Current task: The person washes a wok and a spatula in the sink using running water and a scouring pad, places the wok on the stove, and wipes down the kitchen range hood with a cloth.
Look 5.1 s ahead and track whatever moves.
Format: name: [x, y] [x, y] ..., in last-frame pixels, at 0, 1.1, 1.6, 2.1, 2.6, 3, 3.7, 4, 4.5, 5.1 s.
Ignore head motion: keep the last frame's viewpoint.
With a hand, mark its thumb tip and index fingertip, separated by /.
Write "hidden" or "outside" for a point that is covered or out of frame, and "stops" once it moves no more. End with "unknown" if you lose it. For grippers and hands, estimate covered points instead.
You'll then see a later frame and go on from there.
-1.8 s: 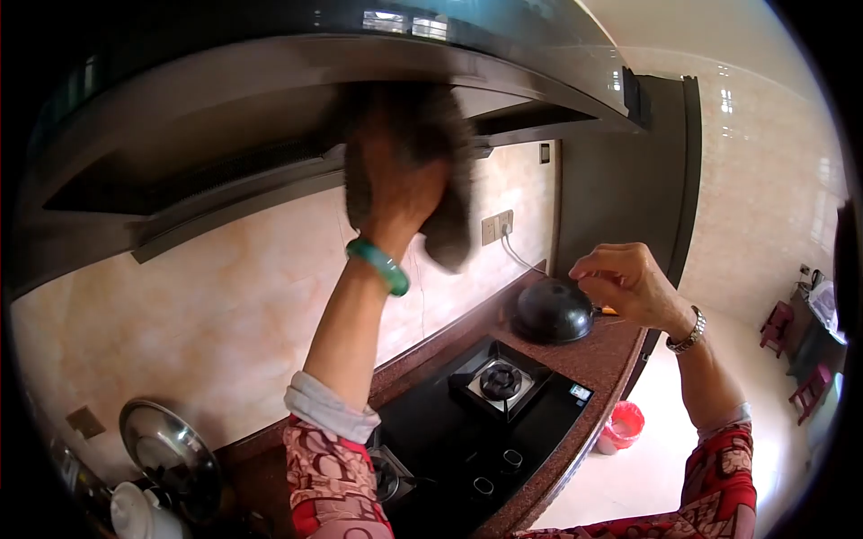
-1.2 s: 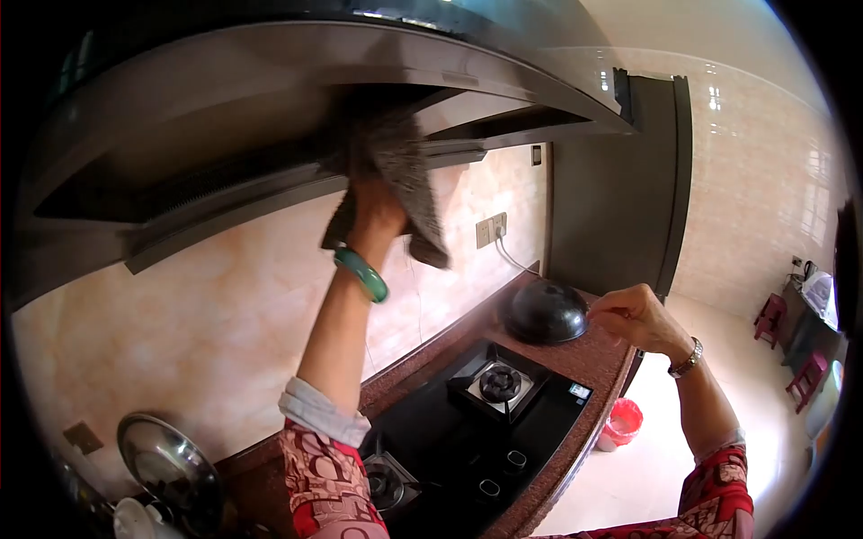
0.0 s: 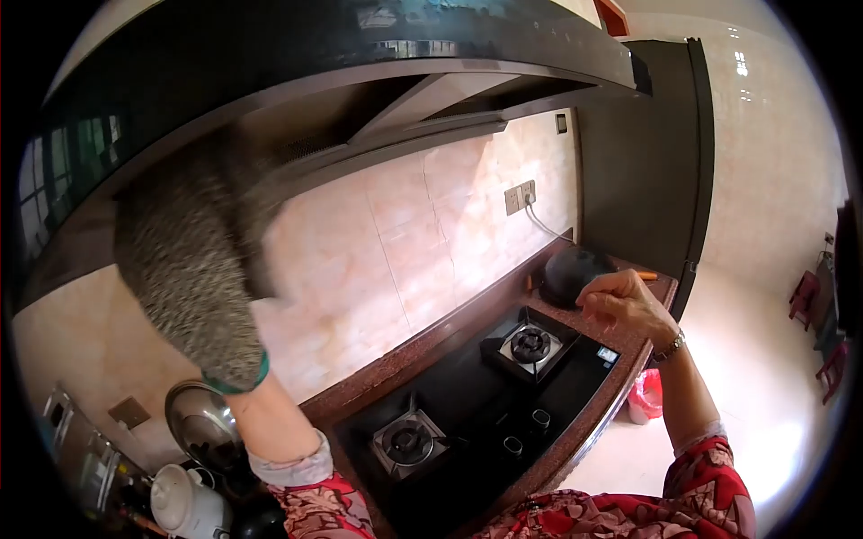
dark gray knitted cloth: [189, 256] [190, 245] [328, 152] [376, 177] [385, 182] [396, 160] [370, 181] [367, 184] [318, 183] [322, 195]
left hand: [216, 211]/[221, 184] [224, 217]/[219, 212] [335, 148]/[321, 140] [345, 127]/[345, 129] [352, 130]/[356, 123] [376, 123]/[379, 112] [358, 150]/[345, 133] [350, 151]/[343, 142] [318, 173]/[311, 158] [306, 181]/[295, 161]
right hand: [589, 301]/[584, 311] [555, 320]/[550, 328] [623, 323]/[619, 334] [620, 339]/[614, 347] [594, 349]/[588, 357] [631, 369]/[623, 374] [633, 388]/[626, 390] [628, 390]/[621, 391] [616, 395]/[609, 398] [604, 398]/[597, 403]

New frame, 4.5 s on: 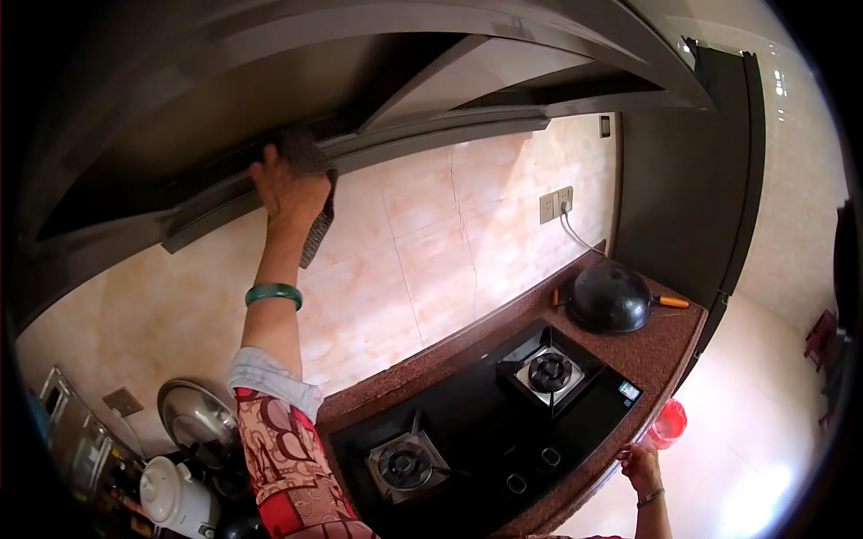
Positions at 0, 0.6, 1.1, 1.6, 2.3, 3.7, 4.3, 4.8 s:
dark gray knitted cloth: [316, 182] [321, 196] [256, 217] [346, 208] [395, 337] [356, 167] [369, 153] [417, 124]
left hand: [316, 169]/[308, 150] [300, 178]/[290, 154] [245, 198]/[221, 173] [342, 151]/[327, 139] [338, 228]/[357, 237] [353, 129]/[338, 109] [354, 117]/[344, 104] [405, 101]/[372, 68]
right hand: [634, 446]/[627, 448] [621, 447]/[613, 451] [611, 445]/[603, 449] [610, 442]/[602, 447] [462, 357]/[455, 332] [640, 392]/[630, 403] [618, 408]/[608, 416] [640, 420]/[630, 425]

